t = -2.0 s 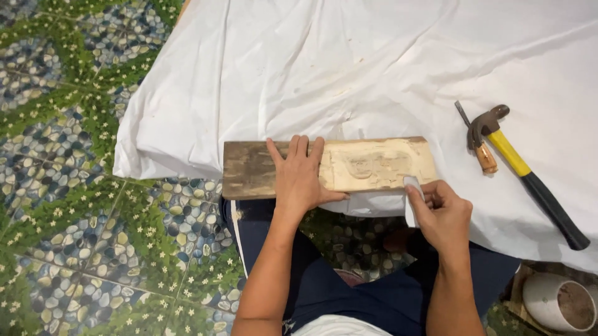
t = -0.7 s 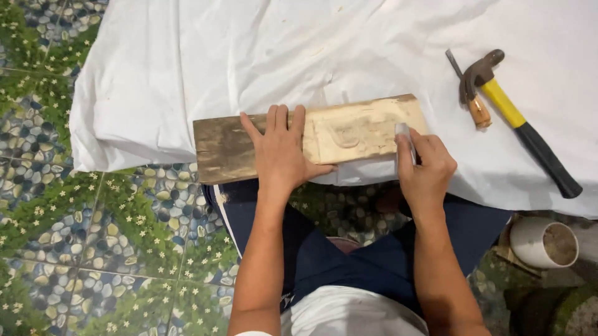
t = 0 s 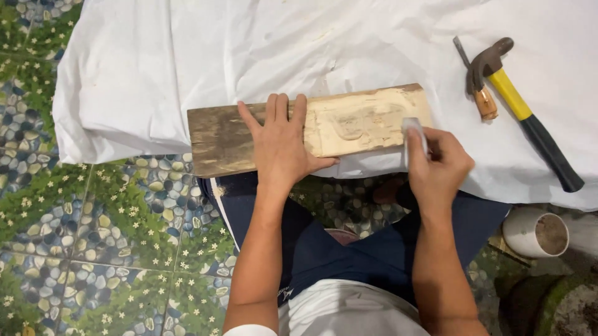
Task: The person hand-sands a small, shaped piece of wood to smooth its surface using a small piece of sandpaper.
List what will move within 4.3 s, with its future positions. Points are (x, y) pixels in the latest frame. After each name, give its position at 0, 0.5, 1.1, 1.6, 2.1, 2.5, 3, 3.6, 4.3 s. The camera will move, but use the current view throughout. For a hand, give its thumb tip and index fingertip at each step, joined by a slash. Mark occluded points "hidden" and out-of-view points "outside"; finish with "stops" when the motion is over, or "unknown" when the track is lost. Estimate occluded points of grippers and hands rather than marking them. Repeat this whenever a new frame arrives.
small folded piece of sandpaper: (413, 135) (408, 139) (411, 138) (406, 147) (411, 144) (409, 137) (410, 145) (415, 151) (427, 177)
right hand: (409, 131)/(417, 138) (407, 134)/(414, 140) (411, 134)/(418, 141) (405, 138)/(412, 146) (407, 140)/(415, 146) (411, 136)/(417, 142) (407, 137)/(414, 143) (412, 144)/(415, 151) (464, 191)/(467, 189)

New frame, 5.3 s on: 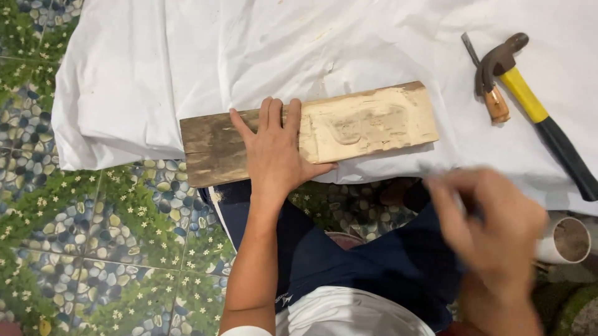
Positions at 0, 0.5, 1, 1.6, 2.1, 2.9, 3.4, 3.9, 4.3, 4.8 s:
small folded piece of sandpaper: (433, 177) (425, 144) (409, 155) (412, 154) (409, 144) (404, 147) (392, 155) (386, 161) (381, 152) (380, 164)
right hand: (429, 179)/(438, 184) (422, 140)/(428, 146) (408, 143)/(416, 147) (412, 143)/(418, 148) (415, 139)/(422, 144) (402, 141)/(410, 149) (391, 147)/(397, 151) (386, 145)/(392, 153) (379, 146)/(386, 151) (378, 148)/(385, 154)

